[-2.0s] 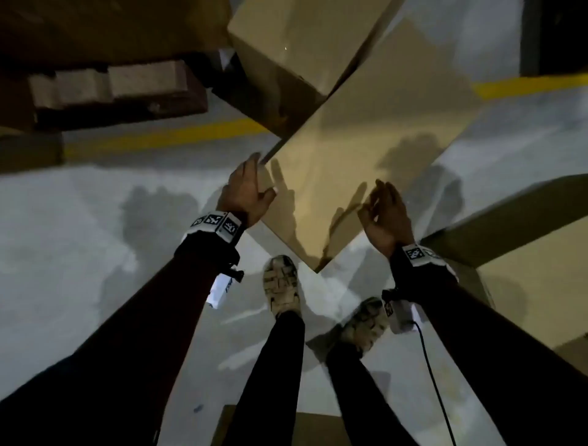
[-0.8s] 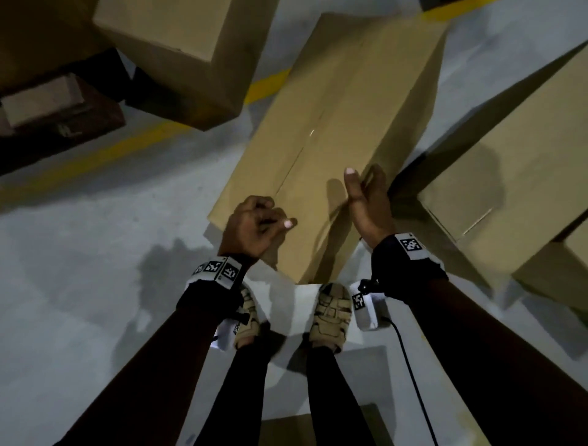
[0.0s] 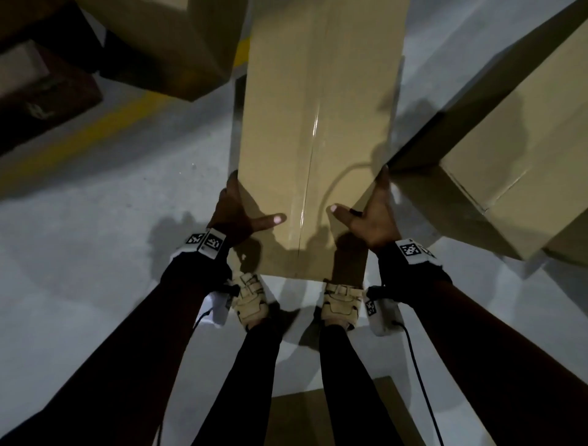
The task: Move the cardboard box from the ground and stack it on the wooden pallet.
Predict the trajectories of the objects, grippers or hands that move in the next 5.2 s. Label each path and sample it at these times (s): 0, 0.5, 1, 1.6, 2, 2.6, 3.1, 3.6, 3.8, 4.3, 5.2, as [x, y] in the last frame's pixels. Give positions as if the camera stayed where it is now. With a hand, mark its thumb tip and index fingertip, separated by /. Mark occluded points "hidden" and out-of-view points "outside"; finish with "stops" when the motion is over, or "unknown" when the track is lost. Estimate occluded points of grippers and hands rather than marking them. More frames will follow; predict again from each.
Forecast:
left hand: [288, 217]/[240, 172] [291, 215]/[202, 160] unknown
right hand: [332, 207]/[382, 169] [339, 190]/[425, 114] unknown

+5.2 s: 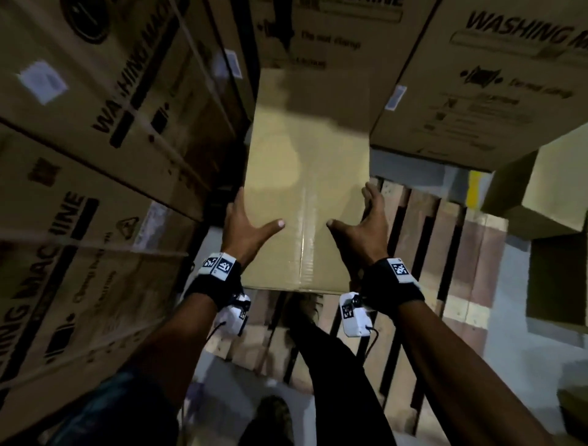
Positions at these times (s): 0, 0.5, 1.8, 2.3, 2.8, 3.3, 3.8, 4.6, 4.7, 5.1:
long taped cardboard box: [308, 175] [300, 188] [295, 186] [296, 187] [293, 188] [292, 189] stops
left hand: [286, 223]/[252, 188] [269, 211]/[257, 189] [260, 209]/[249, 193] [262, 215]/[250, 199] [258, 230]/[242, 225] [254, 235]/[240, 227] [263, 222]/[244, 202] outside outside outside
right hand: [329, 221]/[366, 184] [308, 215]/[334, 192] [293, 221]/[307, 209] [298, 225]/[311, 212] [290, 244]/[301, 233] [289, 247]/[300, 240] [307, 208]/[329, 192] outside outside unknown

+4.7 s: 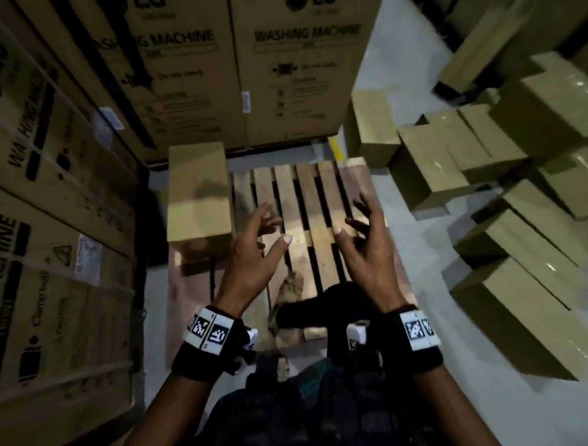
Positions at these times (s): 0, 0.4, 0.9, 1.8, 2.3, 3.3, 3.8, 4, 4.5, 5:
cardboard box with shiny tape: [524, 317] [524, 317] [524, 317] [524, 317] [524, 317] [524, 317] [524, 317] [512, 316] [502, 313] [518, 314]
left hand: [285, 234]/[272, 200] [489, 259]/[492, 216] outside outside outside [550, 331]/[526, 316] [531, 321]/[505, 315] [519, 319]/[490, 312] [509, 326]/[480, 311] [527, 331]/[491, 307]
right hand: [338, 227]/[363, 193] [555, 292]/outside outside outside outside [583, 325]/[586, 319] [568, 327]/[574, 321] [559, 335]/[559, 329] [535, 316]/[537, 303] [549, 315]/[554, 300]

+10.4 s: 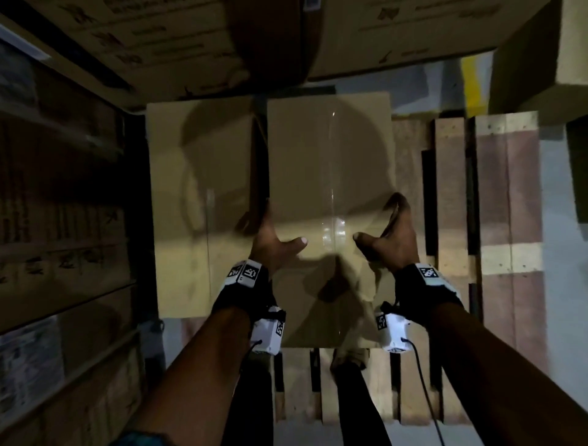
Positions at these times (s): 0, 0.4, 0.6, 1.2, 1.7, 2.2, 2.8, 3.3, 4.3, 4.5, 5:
cardboard box with shiny tape: [333, 216] [322, 201] [320, 197] [325, 197] [319, 199] stops
left hand: [311, 239]/[275, 203] [302, 229]/[263, 198] [300, 225]/[264, 194] [302, 294]/[279, 253] [291, 311]/[277, 267] [283, 313]/[256, 275] [269, 315]/[262, 266] [264, 328]/[266, 285] [272, 327]/[273, 294] [275, 323]/[273, 298] [284, 321]/[275, 301]
right hand: [356, 234]/[396, 196] [353, 224]/[379, 180] [343, 222]/[370, 177] [353, 283]/[386, 249] [340, 295]/[379, 255] [338, 297]/[376, 256] [346, 288]/[377, 255] [349, 292]/[377, 260] [357, 300]/[380, 265] [356, 291]/[377, 263] [357, 292]/[375, 261]

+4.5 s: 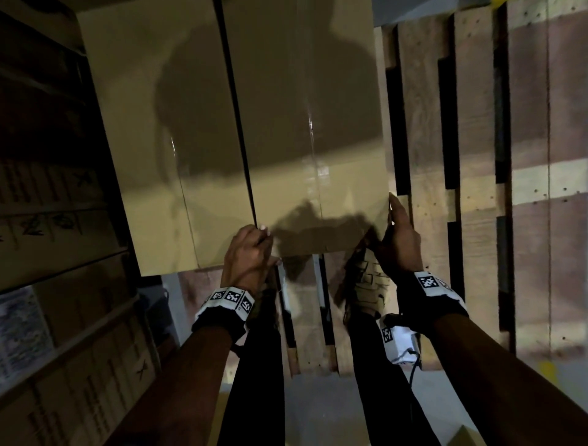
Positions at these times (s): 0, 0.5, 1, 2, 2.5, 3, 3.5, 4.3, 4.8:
cardboard box with shiny tape: [309, 120] [306, 118] [305, 115] [352, 78] [352, 78] [352, 78] hidden hidden hidden
left hand: [272, 274]/[267, 247] [283, 271]/[270, 249] [294, 254]/[274, 246] unknown
right hand: [364, 227]/[387, 192] [365, 230]/[384, 192] [368, 230]/[372, 205] unknown

